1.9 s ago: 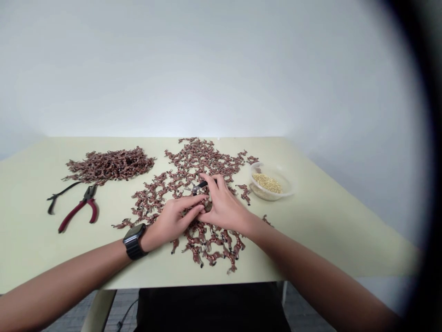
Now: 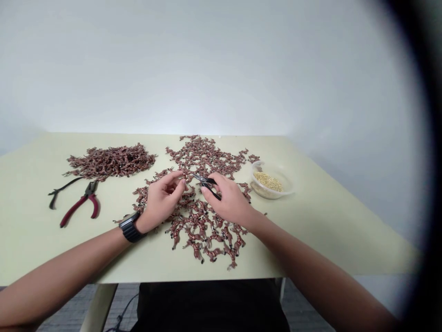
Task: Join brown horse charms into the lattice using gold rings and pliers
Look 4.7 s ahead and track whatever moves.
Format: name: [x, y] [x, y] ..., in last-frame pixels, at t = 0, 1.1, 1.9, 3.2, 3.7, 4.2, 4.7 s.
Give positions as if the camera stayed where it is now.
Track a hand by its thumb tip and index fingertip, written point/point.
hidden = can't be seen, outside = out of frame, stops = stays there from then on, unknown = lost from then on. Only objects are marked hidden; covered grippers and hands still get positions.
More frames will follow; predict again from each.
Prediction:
left hand: [185, 184]/[185, 174] [185, 187]/[188, 174] [188, 183]/[192, 179] [187, 181]/[191, 172] [185, 180]/[188, 183] [186, 181]/[189, 183] [191, 187]/[196, 189]
right hand: [204, 188]/[207, 186] [203, 187]/[204, 200] [204, 193]/[205, 184] [205, 185]/[207, 195] [208, 191]/[207, 184] [209, 192]/[208, 186] [205, 190]/[210, 195]

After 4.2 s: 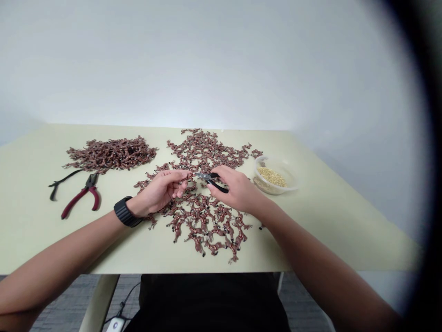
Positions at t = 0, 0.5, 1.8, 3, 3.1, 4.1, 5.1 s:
left hand: [188, 174]/[191, 177] [193, 181]/[198, 183] [188, 177]/[194, 174] [189, 178]/[193, 165] [190, 177]/[196, 169] [190, 179]/[196, 173] [190, 177]/[194, 170]
right hand: [212, 186]/[210, 180] [208, 184]/[213, 189] [210, 186]/[210, 180] [209, 179]/[211, 186] stops

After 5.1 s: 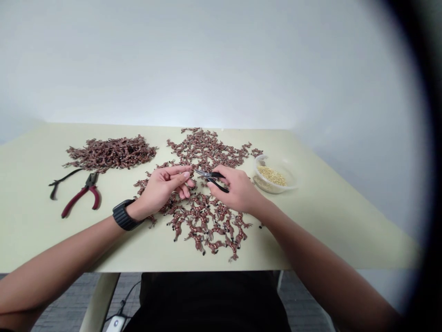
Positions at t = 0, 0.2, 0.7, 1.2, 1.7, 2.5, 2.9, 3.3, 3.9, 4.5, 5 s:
left hand: [190, 176]/[194, 169] [190, 176]/[194, 170] [191, 176]/[195, 169] [190, 175]/[195, 169] [180, 185]/[192, 177] [188, 175]/[193, 169] [188, 177]/[193, 170] [191, 181]/[195, 168] [187, 175]/[193, 168] [187, 177]/[194, 171] [186, 181]/[192, 164]
right hand: [210, 184]/[212, 183] [210, 184]/[213, 184] [210, 184]/[214, 185] [209, 185]/[214, 185] [214, 181]/[216, 197] [209, 182]/[213, 183] [209, 183]/[214, 186] [210, 179]/[214, 191] [209, 181]/[214, 180] [209, 184]/[212, 184] [206, 179]/[206, 194]

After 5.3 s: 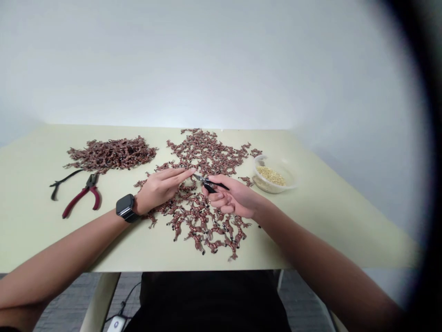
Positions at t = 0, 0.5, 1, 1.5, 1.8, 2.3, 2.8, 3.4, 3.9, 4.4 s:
black-handled pliers: [209, 184] [209, 178] [210, 178] [210, 184] [211, 175] stops
left hand: [182, 183]/[192, 172] [187, 178]/[193, 168] [189, 178]/[193, 168] [184, 186]/[194, 176] [189, 177]/[194, 165] [186, 174]/[192, 171] [186, 176]/[192, 170] [182, 181]/[192, 166] [189, 177]/[194, 172] [187, 177]/[194, 169]
right hand: [209, 178]/[209, 194] [206, 184]/[211, 185] [206, 183]/[214, 189] [209, 177]/[210, 194] [207, 180]/[212, 184] [208, 185]/[208, 182] [207, 186]/[211, 187] [211, 174]/[212, 190] [207, 184]/[211, 183] [207, 184]/[212, 186]

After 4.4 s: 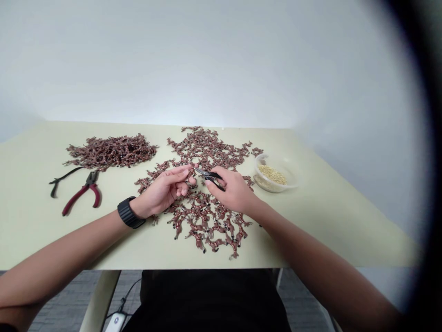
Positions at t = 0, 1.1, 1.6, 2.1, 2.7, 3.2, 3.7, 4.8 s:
left hand: [188, 175]/[195, 167] [190, 175]/[195, 163] [193, 179]/[195, 161] [185, 176]/[190, 159] [190, 175]/[196, 164] stops
right hand: [209, 182]/[213, 184] [206, 182]/[209, 183] [205, 180]/[208, 189] [211, 171]/[210, 187] [208, 182]/[210, 182] stops

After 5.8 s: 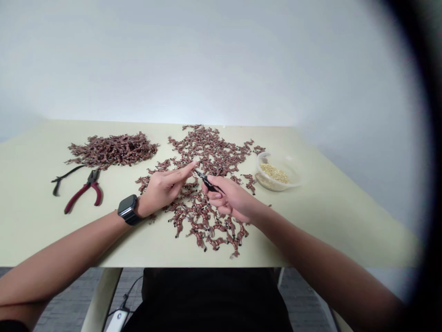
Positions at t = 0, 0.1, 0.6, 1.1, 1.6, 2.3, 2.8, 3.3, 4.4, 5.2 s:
black-handled pliers: [208, 182] [209, 182] [214, 174] [211, 175] [208, 180] [206, 178] [180, 214] [148, 237] [221, 169] [209, 179]
brown horse charm: [191, 173] [191, 174] [190, 172] [187, 174] [186, 177] [188, 175] [191, 179] [197, 179] [196, 181] [192, 178]
left hand: [185, 181]/[194, 164] [185, 182]/[195, 167] [191, 171]/[190, 170] [190, 179]/[191, 178] [189, 183]/[189, 183] [193, 176]/[197, 166] [194, 179]/[196, 172] [196, 186]/[200, 179] [197, 188]/[201, 182] [192, 173]/[194, 182]
right hand: [207, 176]/[208, 193] [208, 176]/[209, 193] [214, 171]/[214, 183] [208, 183]/[209, 179] [206, 188]/[205, 178] [205, 185]/[204, 185] [178, 227]/[174, 203] [143, 258]/[144, 216] [216, 175]/[220, 173] [209, 185]/[211, 182]

